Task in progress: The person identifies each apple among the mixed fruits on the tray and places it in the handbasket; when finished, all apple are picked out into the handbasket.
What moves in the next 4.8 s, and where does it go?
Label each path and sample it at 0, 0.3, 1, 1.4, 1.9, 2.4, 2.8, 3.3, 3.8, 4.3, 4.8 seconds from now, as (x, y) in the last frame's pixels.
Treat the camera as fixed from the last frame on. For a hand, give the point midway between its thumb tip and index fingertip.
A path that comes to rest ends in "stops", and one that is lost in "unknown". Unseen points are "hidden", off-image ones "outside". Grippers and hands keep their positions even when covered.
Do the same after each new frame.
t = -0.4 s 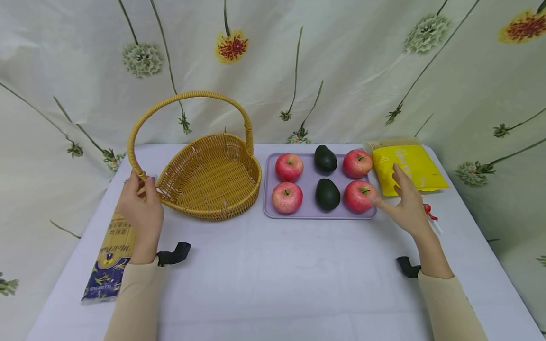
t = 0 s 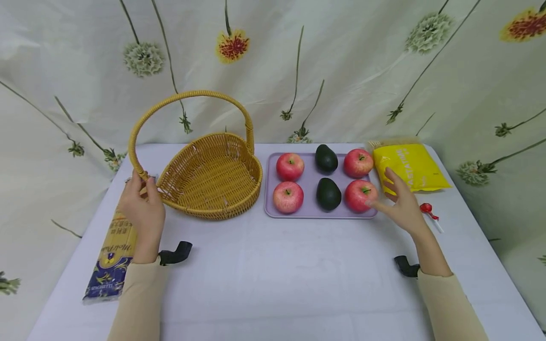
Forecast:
red apple: (361, 196) (361, 196) (361, 196) (361, 196) (361, 196) (361, 196) (364, 190) (349, 176) (309, 166) (256, 163) (221, 159)
right hand: (365, 184) (360, 186) (356, 190) (354, 191) (354, 192) (353, 192) (356, 185) (342, 170) (302, 162) (247, 159) (212, 155)

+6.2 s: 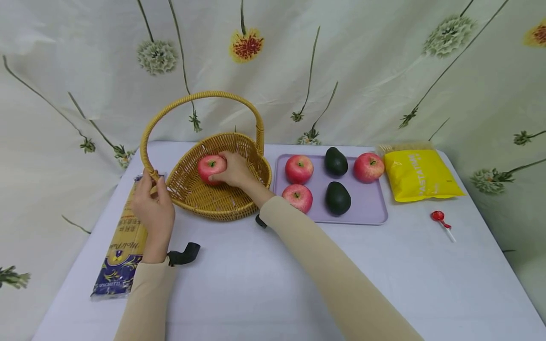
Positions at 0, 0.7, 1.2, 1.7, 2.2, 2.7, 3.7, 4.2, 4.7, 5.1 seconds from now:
right hand: (204, 166) (206, 161) (209, 164) (252, 174) (312, 170) (357, 152) (366, 152) (363, 155) (359, 158) (359, 161)

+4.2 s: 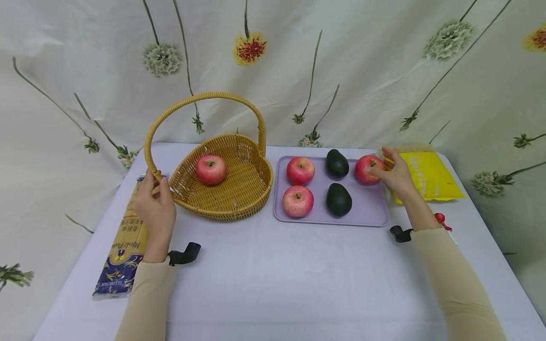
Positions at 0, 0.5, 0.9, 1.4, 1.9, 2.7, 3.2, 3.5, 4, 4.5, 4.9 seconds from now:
red apple: (369, 170) (369, 170) (370, 170) (369, 170) (371, 170) (369, 161) (342, 161) (317, 161) (267, 162) (244, 162) (237, 165)
right hand: (364, 157) (360, 160) (360, 163) (361, 164) (362, 164) (360, 155) (332, 156) (306, 156) (256, 158) (232, 158) (225, 162)

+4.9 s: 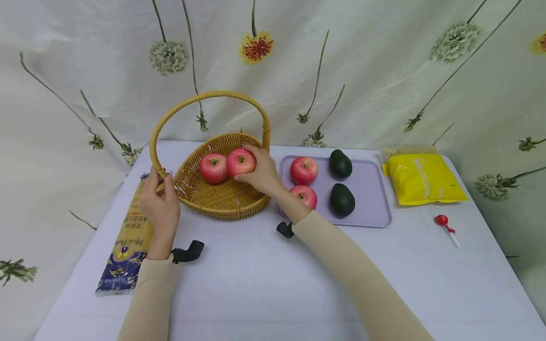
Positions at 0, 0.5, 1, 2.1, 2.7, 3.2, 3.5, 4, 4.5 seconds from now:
right hand: (229, 161) (228, 158) (228, 156) (233, 159) (232, 160) (267, 174) (290, 179) (300, 184) (297, 188)

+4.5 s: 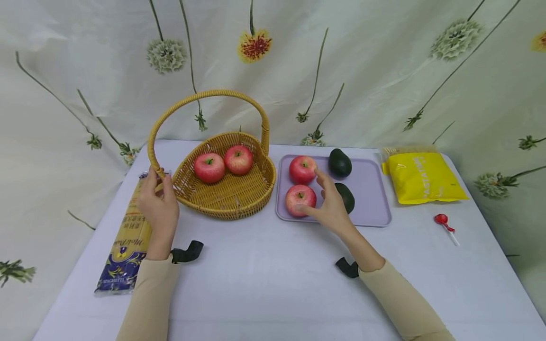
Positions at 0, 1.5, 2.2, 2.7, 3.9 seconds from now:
pinkish red apple: (300, 200) (300, 201) (300, 198) (295, 183) (230, 180)
right hand: (296, 187) (291, 197) (293, 195) (288, 180) (221, 175)

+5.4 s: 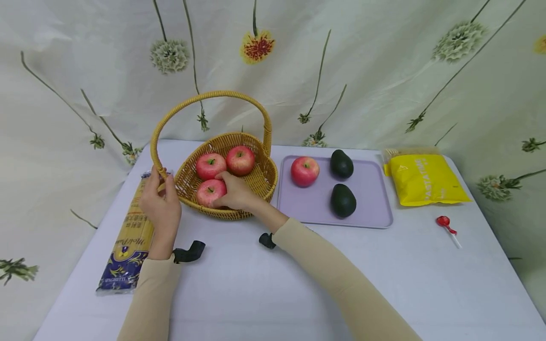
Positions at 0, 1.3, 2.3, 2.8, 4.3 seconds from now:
right hand: (204, 190) (244, 172) (290, 155) (293, 158) (296, 165)

